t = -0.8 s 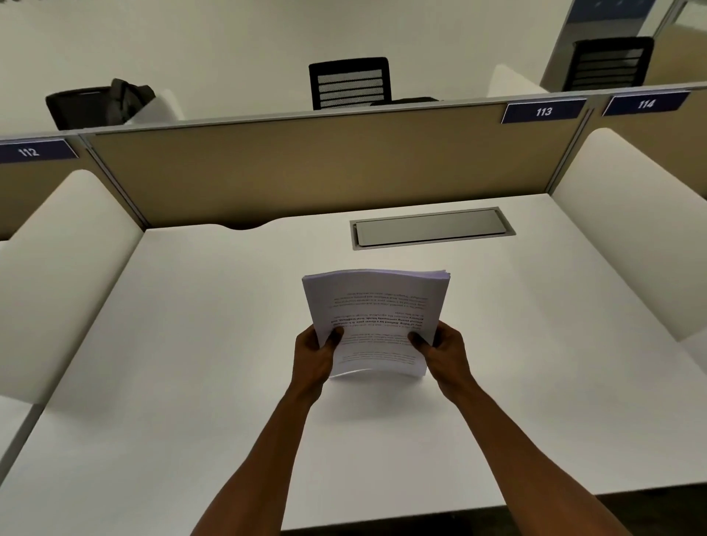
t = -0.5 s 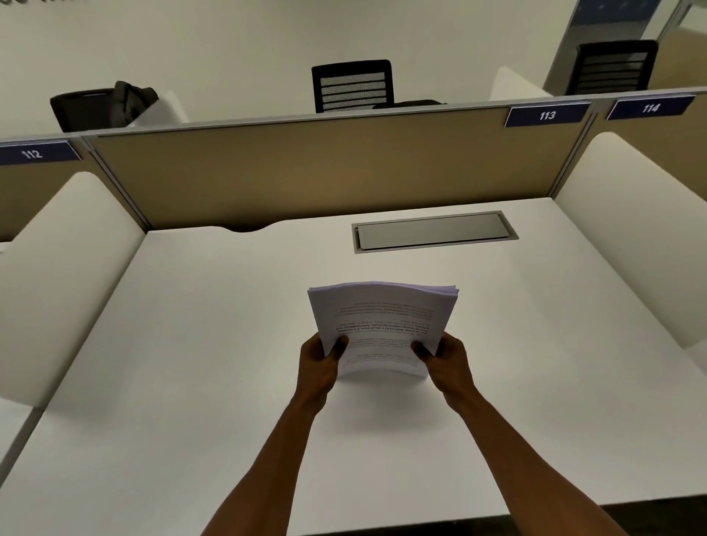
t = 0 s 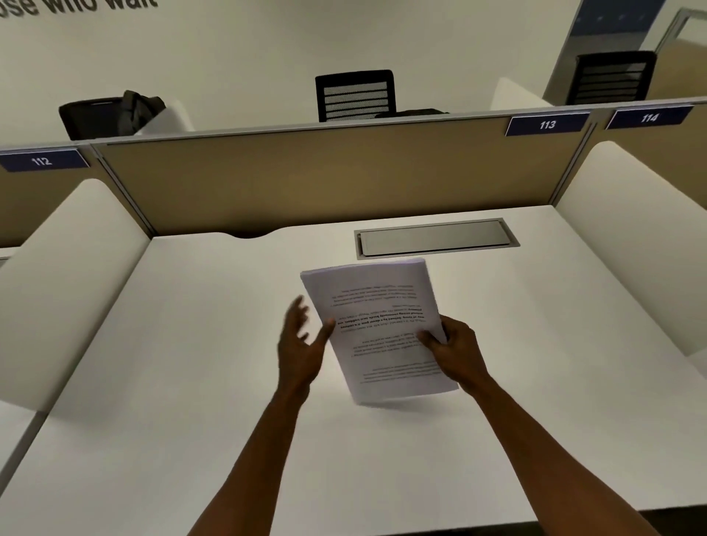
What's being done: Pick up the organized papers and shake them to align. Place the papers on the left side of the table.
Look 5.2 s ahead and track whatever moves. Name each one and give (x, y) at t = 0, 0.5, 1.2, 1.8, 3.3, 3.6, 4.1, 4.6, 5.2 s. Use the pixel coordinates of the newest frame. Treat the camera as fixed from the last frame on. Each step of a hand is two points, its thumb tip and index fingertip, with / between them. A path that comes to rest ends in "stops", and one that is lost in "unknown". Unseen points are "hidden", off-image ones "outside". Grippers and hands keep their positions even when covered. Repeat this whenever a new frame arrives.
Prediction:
stack of printed white papers: (381, 332) (377, 328) (363, 332) (361, 348) (351, 329) (330, 344) (324, 350) (303, 325) (188, 280)
left hand: (333, 320)/(309, 298) (341, 290)/(342, 283) (305, 318)/(308, 316) (312, 353)/(310, 345) (303, 319)/(277, 275) (296, 315)/(301, 314) (287, 337)/(291, 336) (253, 332)/(245, 318) (138, 280)/(133, 264)
right hand: (418, 332)/(415, 322) (406, 305)/(398, 299) (414, 336)/(412, 323) (404, 363)/(409, 351) (389, 306)/(384, 301) (363, 292)/(362, 287) (352, 346)/(353, 327) (329, 316)/(331, 299) (222, 265)/(221, 263)

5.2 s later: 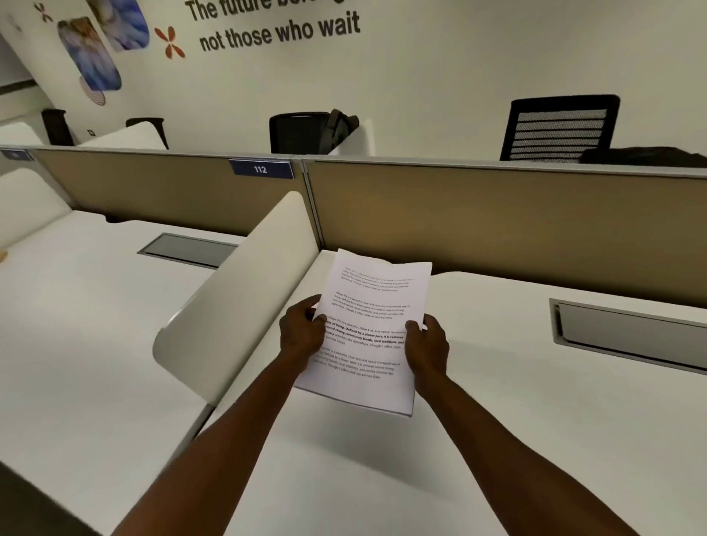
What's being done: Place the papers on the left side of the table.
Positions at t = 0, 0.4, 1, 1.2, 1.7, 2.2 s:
stack of printed white papers: (369, 328) (335, 297) (334, 294) stops
left hand: (322, 315)/(320, 295) (300, 290)/(299, 278) (303, 288)/(300, 276) (305, 291)/(302, 279) (313, 284)/(305, 276) (317, 284)/(303, 275)
right hand: (410, 323)/(408, 320) (369, 291)/(370, 286) (359, 290)/(364, 288) (358, 289)/(368, 285) (359, 292)/(368, 291) (353, 291)/(372, 287)

